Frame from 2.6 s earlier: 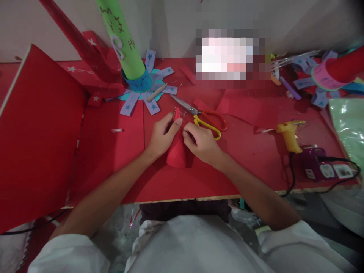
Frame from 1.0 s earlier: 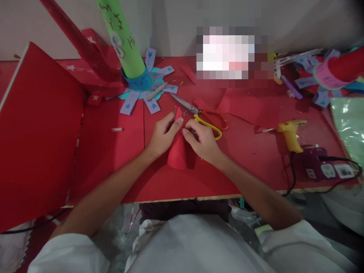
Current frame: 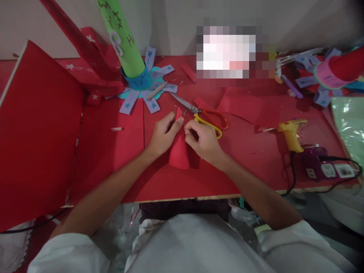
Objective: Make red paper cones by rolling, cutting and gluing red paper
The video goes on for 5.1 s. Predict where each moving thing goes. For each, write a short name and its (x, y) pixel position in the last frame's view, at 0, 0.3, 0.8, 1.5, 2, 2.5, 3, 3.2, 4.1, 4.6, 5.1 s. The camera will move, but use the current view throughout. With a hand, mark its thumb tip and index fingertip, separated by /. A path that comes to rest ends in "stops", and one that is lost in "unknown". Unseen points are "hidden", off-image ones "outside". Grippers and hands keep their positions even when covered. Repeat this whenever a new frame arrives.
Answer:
left hand: (184, 118)/(172, 130) (183, 118)/(172, 129) (182, 118)/(172, 129) (182, 117)/(171, 129) (181, 117)/(172, 128) (185, 119)/(173, 128) (182, 119)/(173, 128) (181, 119)/(174, 127) (178, 115)/(178, 123) stops

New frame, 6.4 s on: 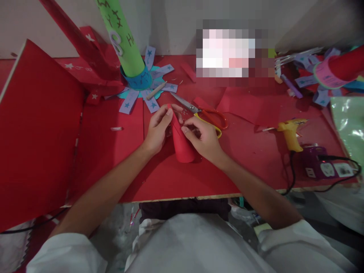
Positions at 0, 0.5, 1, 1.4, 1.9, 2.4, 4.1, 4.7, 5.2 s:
red paper cone: (181, 140) (182, 140) (174, 141) (176, 141) (178, 140) (178, 139) hidden (187, 120) (188, 120)
left hand: (173, 108)/(180, 114) (175, 112)/(182, 116) (177, 108)/(182, 117) (186, 117)/(181, 121) (186, 119)/(178, 124) (183, 120)/(178, 123) (178, 115)/(175, 118) (177, 124)/(181, 125) (177, 123)/(181, 123)

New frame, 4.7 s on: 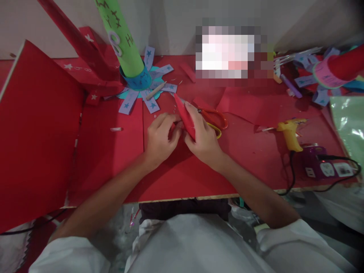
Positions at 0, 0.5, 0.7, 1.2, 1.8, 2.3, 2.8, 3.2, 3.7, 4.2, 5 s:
red paper cone: (187, 121) (188, 120) (188, 120) (186, 121) (189, 129) (189, 129) (189, 128) (188, 122) (187, 121) (184, 121) (187, 122)
left hand: (176, 125)/(181, 125) (177, 123)/(181, 123) (177, 123)/(181, 121) (176, 125)/(180, 126) (181, 123)/(178, 124) (181, 123)/(179, 125) (176, 120)/(178, 123) (180, 124)/(183, 124) (183, 124)/(182, 127) (186, 122)/(178, 128) (182, 125)/(181, 127)
right hand: (188, 132)/(181, 103) (186, 132)/(183, 101) (186, 132)/(183, 100) (186, 134)/(182, 101) (183, 132)/(178, 100) (184, 133)/(177, 101) (185, 132)/(181, 101) (189, 130)/(181, 101) (192, 129)/(180, 105) (193, 129)/(177, 110) (191, 131)/(181, 105)

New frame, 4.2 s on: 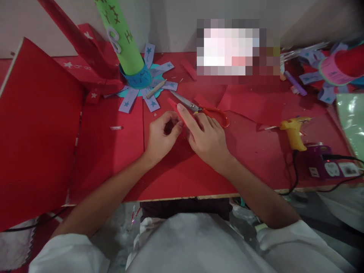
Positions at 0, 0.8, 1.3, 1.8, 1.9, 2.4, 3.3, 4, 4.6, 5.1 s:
red paper cone: (184, 120) (188, 121) (187, 120) (185, 120) (185, 121) (192, 123) (192, 119) (208, 123) (201, 127) (191, 139)
left hand: (186, 121)/(178, 126) (182, 123)/(182, 126) (180, 125)/(181, 127) (180, 127)/(178, 129) (180, 128)/(179, 130) (178, 122)/(178, 130) (152, 100)/(153, 105) (93, 81)/(93, 92) (169, 112)/(170, 104) (184, 132)/(185, 123)
right hand: (193, 127)/(177, 108) (192, 129)/(181, 103) (191, 130)/(181, 104) (191, 130)/(179, 106) (191, 130)/(179, 105) (187, 130)/(185, 98) (188, 129)/(187, 99) (209, 117)/(192, 100) (203, 113)/(188, 111) (189, 121)/(180, 130)

